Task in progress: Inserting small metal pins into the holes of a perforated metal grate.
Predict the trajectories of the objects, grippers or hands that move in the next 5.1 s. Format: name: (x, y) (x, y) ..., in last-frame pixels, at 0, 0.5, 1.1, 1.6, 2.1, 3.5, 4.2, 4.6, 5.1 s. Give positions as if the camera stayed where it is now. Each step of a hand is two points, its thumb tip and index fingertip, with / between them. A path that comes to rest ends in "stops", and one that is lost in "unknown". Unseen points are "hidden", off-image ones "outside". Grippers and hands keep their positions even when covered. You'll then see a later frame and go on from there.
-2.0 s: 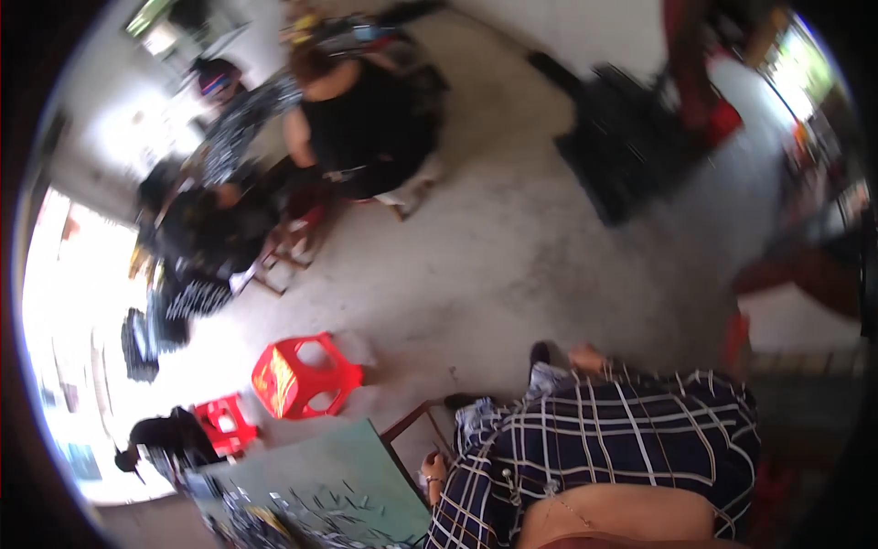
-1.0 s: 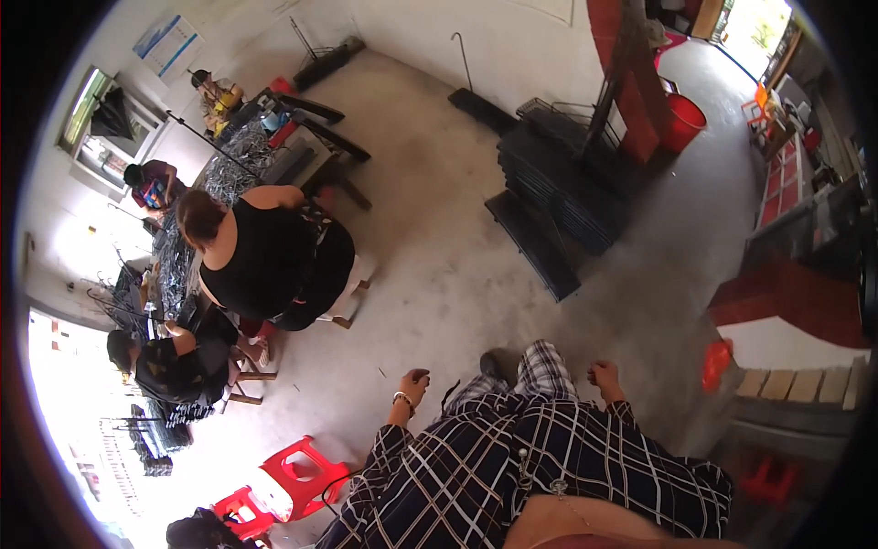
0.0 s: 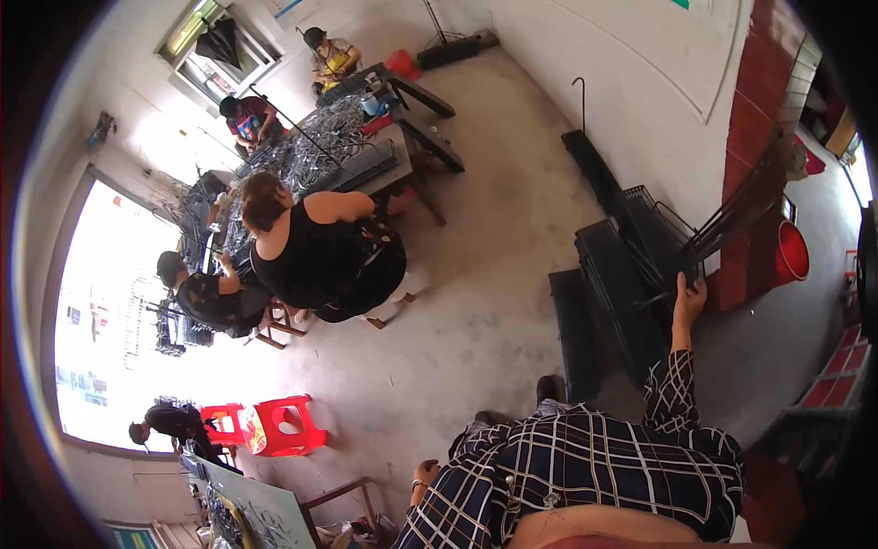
black mesh rack with hooked pole: (617, 295) (610, 287) (618, 273) (578, 321) (521, 364) (392, 422) (331, 481) (277, 484) (299, 501)
left hand: (437, 464)/(438, 460) (432, 454)/(429, 449) (421, 478)/(419, 473) (435, 467)/(433, 463) (439, 452)/(437, 448) (356, 468)/(374, 470) (297, 529)/(314, 529) (246, 540)/(260, 540) (238, 548)/outside
right hand: (687, 278)/(698, 280) (649, 279)/(656, 277) (653, 277)/(638, 290) (627, 309)/(614, 325) (555, 347)/(548, 367) (370, 413)/(364, 408) (371, 432)/(372, 428) (322, 467)/(331, 457) (314, 494)/(325, 492)

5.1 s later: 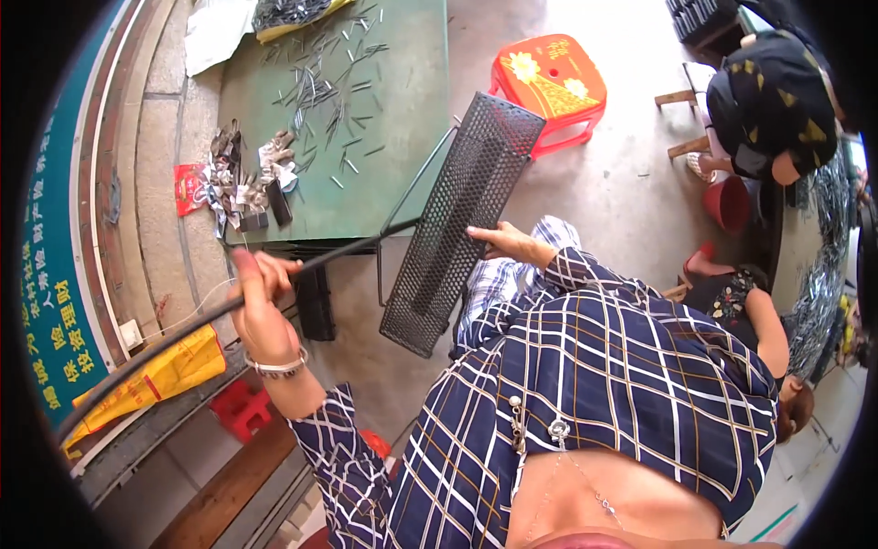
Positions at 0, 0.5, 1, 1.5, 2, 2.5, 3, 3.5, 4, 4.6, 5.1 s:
black mesh rack with hooked pole: (457, 220) (426, 141) (391, 130) (420, 149) (423, 164) stops
flat perforated metal sheet: hidden hidden hidden hidden hidden hidden (320, 298) (316, 276) (248, 364) (392, 484) (544, 514)
left hand: (238, 249)/(270, 293) (253, 113)/(266, 144) (242, 110)/(255, 127) (301, 203)/(294, 198) (486, 440)/(486, 437) (471, 439)/(471, 438) (414, 439)/(416, 437) (354, 423)/(356, 421) (280, 358)/(271, 346) (360, 446)/(358, 440) (484, 541)/(492, 527)
right hand: (476, 231)/(478, 234) (447, 143)/(451, 158) (418, 140)/(443, 154) (431, 141)/(458, 152) (480, 296)/(486, 296) (345, 306)/(350, 303) (326, 288)/(330, 284) (325, 303)/(327, 301) (258, 376)/(263, 372) (407, 523)/(413, 517) (490, 511)/(494, 497)

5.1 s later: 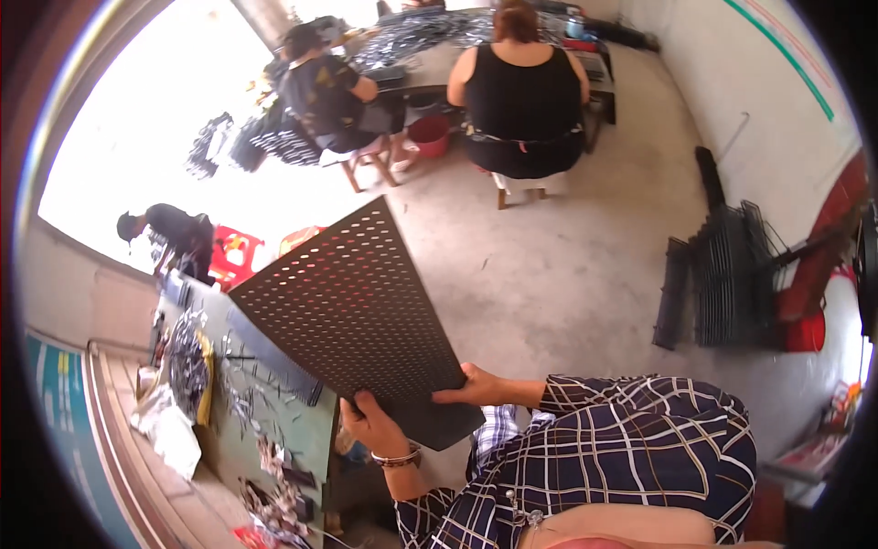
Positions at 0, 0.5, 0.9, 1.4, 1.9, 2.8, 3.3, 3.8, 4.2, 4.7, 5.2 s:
black mesh rack with hooked pole: (272, 357) (272, 357) (272, 357) (272, 357) (272, 357) (318, 384) (313, 386) (311, 382) (321, 387) stops
flat perforated metal sheet: (368, 323) (324, 216) (281, 157) (251, 169) (260, 224) (243, 247) (246, 279) (245, 290) (258, 307) (278, 315) (279, 318)
left hand: (355, 389)/(360, 379) (306, 300)/(310, 297) (336, 329)/(332, 331) (338, 335)/(339, 340) (350, 384)/(354, 386) (316, 400)/(329, 381) (317, 407)/(332, 392) (319, 408)/(327, 393) (328, 414)/(341, 400) stops
right hand: (434, 398)/(427, 390) (371, 283)/(371, 287) (304, 189)/(306, 196) (271, 175)/(275, 179) (260, 221)/(261, 224) (232, 227)/(234, 233) (235, 262)/(237, 268) (237, 281)/(236, 291) (244, 295)/(246, 306) (257, 296)/(264, 302) (257, 299)/(264, 305)

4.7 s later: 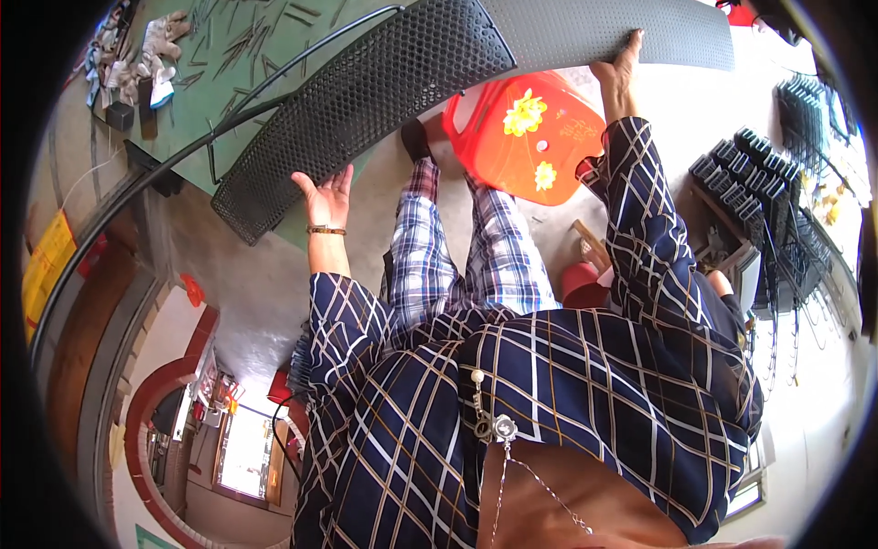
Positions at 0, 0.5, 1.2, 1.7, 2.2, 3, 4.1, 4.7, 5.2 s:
black mesh rack with hooked pole: (354, 107) (359, 100) (327, 132) (331, 131) (336, 114) (375, 91) (334, 108) (306, 116) (329, 86)
flat perforated metal sheet: (569, 34) (561, 29) (471, 58) (467, 59) (469, 53) (522, 18) (403, 68) (332, 100) (339, 90)
left hand: (290, 176)/(324, 157) (288, 176)/(324, 160) (304, 187)/(347, 168) (307, 188)/(356, 169) (307, 179)/(356, 161) (313, 170)/(339, 166) (256, 209)/(283, 206) (222, 179)/(255, 180) (244, 115)/(270, 127)
right hand: (642, 31)/(616, 19) (634, 19)/(608, 10) (513, 53)/(486, 50) (509, 60)/(489, 62) (515, 60)/(477, 57) (668, 20)/(676, 28) (558, 49)/(585, 37) (544, 13)/(535, 26) outside/(538, 12)

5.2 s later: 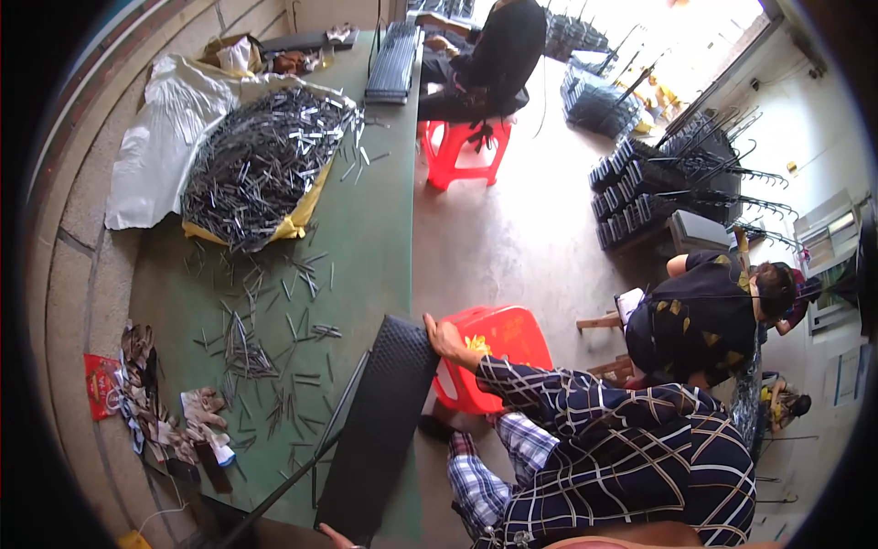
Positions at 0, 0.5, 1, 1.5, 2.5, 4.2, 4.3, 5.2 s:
black mesh rack with hooked pole: (379, 425) (381, 371) (363, 317) (365, 314) (371, 313) (352, 312) (356, 318) (399, 311)
flat perforated metal sheet: (379, 425) (381, 371) (363, 317) (365, 314) (371, 313) (357, 316) (360, 321) (401, 311)
red plastic stool with flower print: (491, 357) (491, 357) (491, 357) (490, 371) (483, 318) hidden hidden (446, 335)
left hand: (331, 456)/(346, 461) (340, 476)/(359, 490) (326, 412)/(341, 428) (328, 426)/(344, 433) (324, 411)/(341, 423) (352, 389)/(353, 414) (351, 412)/(357, 434) (379, 414)/(387, 435)
right hand: (427, 315)/(434, 327) (408, 248)/(416, 251) (419, 261)/(420, 266) (512, 420)/(513, 425) (452, 314)/(463, 317) (418, 165)/(408, 177) (402, 178)/(391, 189) (416, 198)/(410, 207)

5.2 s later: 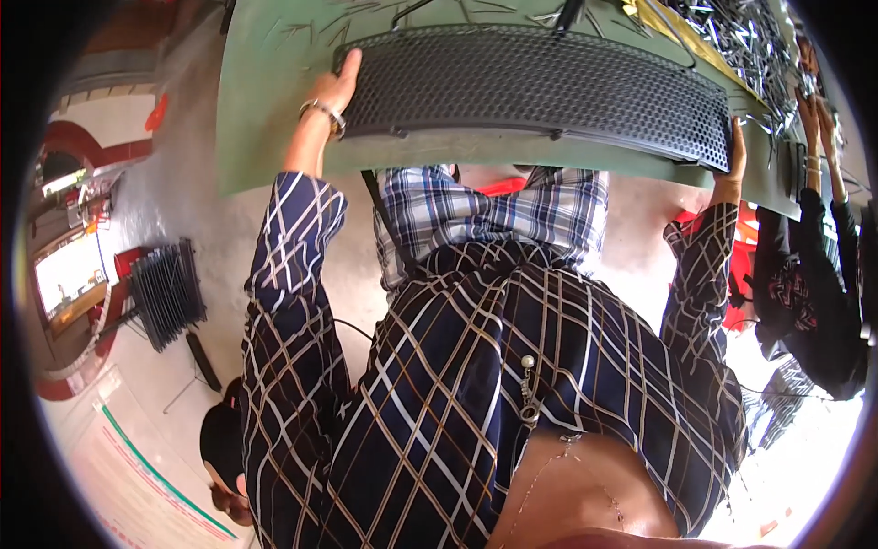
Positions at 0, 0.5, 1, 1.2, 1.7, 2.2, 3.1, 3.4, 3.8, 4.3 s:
black mesh rack with hooked pole: (542, 89) (531, 77) (545, 62) (577, 51) (603, 64) stops
flat perforated metal sheet: (542, 93) (530, 79) (543, 64) (575, 53) (602, 66) stops
left hand: (351, 54)/(324, 86) (355, 38)/(326, 74) (361, 20)/(330, 44) outside outside outside outside unknown
right hand: (726, 117)/(709, 108) (714, 94)/(705, 90) (733, 81)/(724, 78) (749, 86)/(751, 83) (760, 7)/(761, 3) unknown

